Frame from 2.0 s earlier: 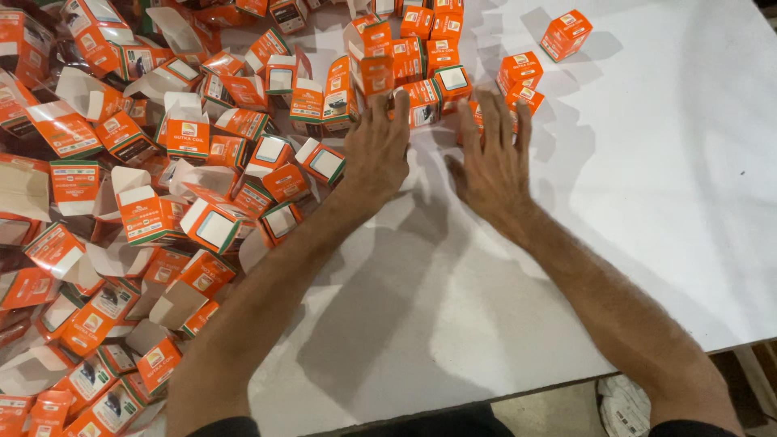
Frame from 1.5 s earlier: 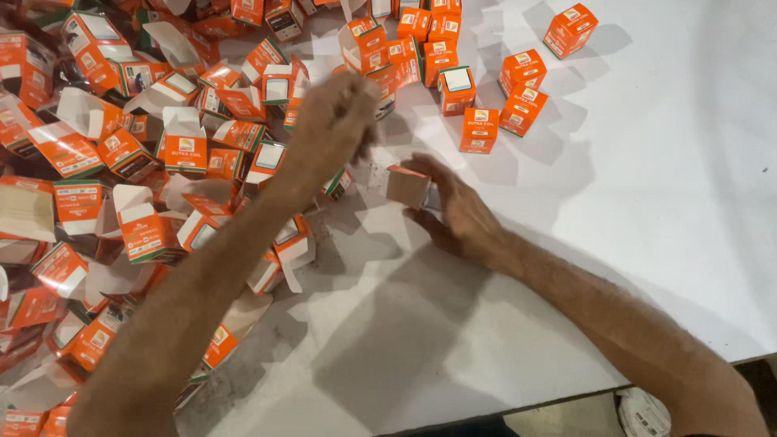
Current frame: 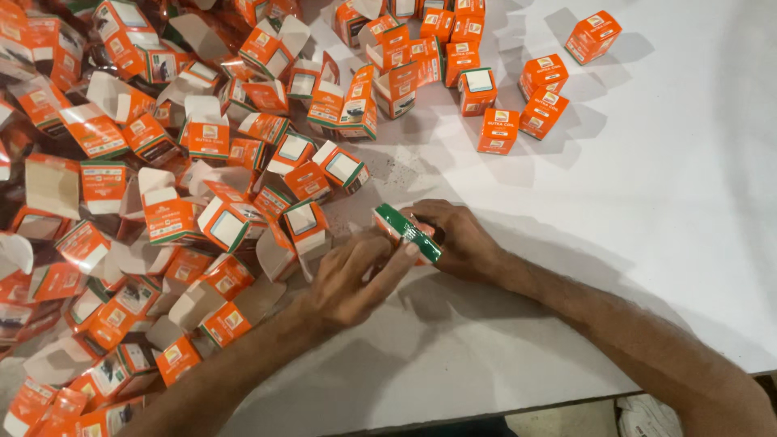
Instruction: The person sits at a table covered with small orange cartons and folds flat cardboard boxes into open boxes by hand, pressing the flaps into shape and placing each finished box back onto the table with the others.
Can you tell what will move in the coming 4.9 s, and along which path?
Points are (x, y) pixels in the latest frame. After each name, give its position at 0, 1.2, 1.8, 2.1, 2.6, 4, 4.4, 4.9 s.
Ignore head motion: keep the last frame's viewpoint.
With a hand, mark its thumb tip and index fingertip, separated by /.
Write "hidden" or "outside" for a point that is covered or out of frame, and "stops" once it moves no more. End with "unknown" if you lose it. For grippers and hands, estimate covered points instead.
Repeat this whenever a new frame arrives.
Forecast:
small orange carton: (421, 231) (410, 230) (394, 232) (398, 234) (405, 236) (410, 234) (471, 133) (512, 106)
small orange carton: (543, 113) (543, 113) (543, 113) (543, 113) (543, 113) (543, 113) (551, 112) (596, 108)
orange and green plastic packet: (406, 233) (399, 227) (390, 230) hidden hidden hidden hidden hidden
left hand: (391, 262)/(410, 243) (393, 242)/(391, 210) (390, 238)/(393, 211) (384, 219)/(390, 225) (403, 261)/(408, 225) (394, 261)/(409, 240) (396, 252)/(394, 223) (403, 99)/(410, 68)
right hand: (404, 255)/(393, 218) (415, 258)/(402, 213) (418, 256)/(400, 216) (417, 254)/(399, 220) (426, 257)/(425, 219) (417, 263)/(404, 195) (453, 155)/(464, 104) (442, 173)/(455, 119)

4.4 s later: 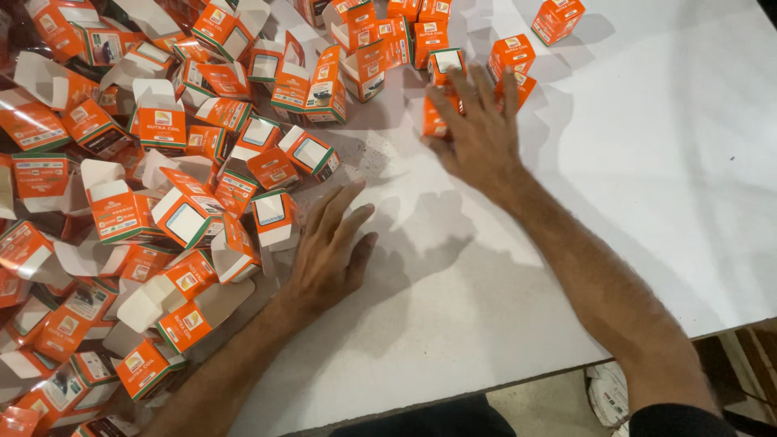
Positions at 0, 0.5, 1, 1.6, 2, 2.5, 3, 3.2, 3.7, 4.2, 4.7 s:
small orange carton: (441, 114) (482, 84) stops
small orange carton: (365, 72) (369, 62) (423, 143) (395, 164) (402, 191) (402, 207) (388, 204) (378, 201) (381, 202) (382, 204) (389, 202)
small orange carton: (518, 91) (561, 86) stops
orange and green plastic packet: hidden hidden hidden hidden (363, 152) (386, 212) (378, 203) (376, 202) (377, 203) hidden hidden
left hand: (370, 237)/(367, 206) (371, 80)/(376, 47) outside outside (340, 170)/(345, 124) (380, 225)/(384, 200) (379, 192)/(360, 171) (375, 192)/(368, 182) (358, 186)/(369, 190) (372, 195)/(381, 177) (384, 218)/(381, 203)
right hand: (424, 138)/(433, 85) (414, 156)/(424, 100) (416, 171)/(426, 130) (395, 197)/(397, 147) (390, 224)/(395, 175) (395, 227)/(390, 185) (392, 233)/(389, 179) (390, 230)/(397, 175) (405, 229)/(388, 192) (392, 227)/(395, 194) (391, 224)/(409, 188)

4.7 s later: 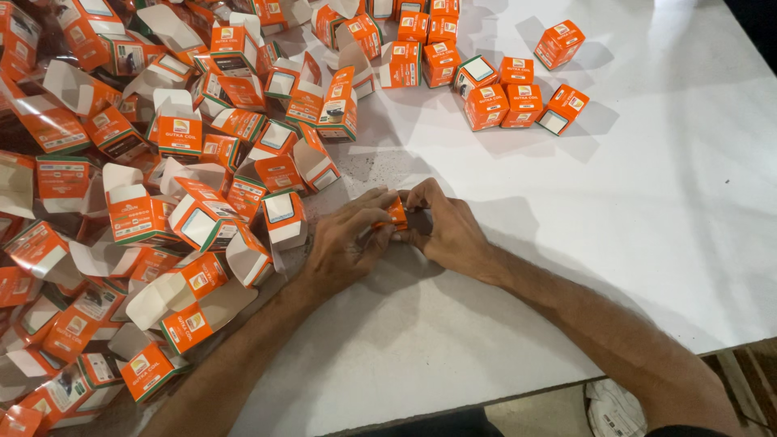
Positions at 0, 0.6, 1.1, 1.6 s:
small orange carton: (396, 215) (462, 129) (464, 122) (464, 122)
small orange carton: (314, 160) (317, 152) (396, 190) (393, 194)
left hand: (390, 230)/(388, 215) (349, 196)/(332, 163) (406, 221)/(402, 188) (237, 18)/outside
right hand: (396, 237)/(415, 202) (431, 181)/(460, 121) (409, 226)/(407, 163) (403, 230)/(402, 171)

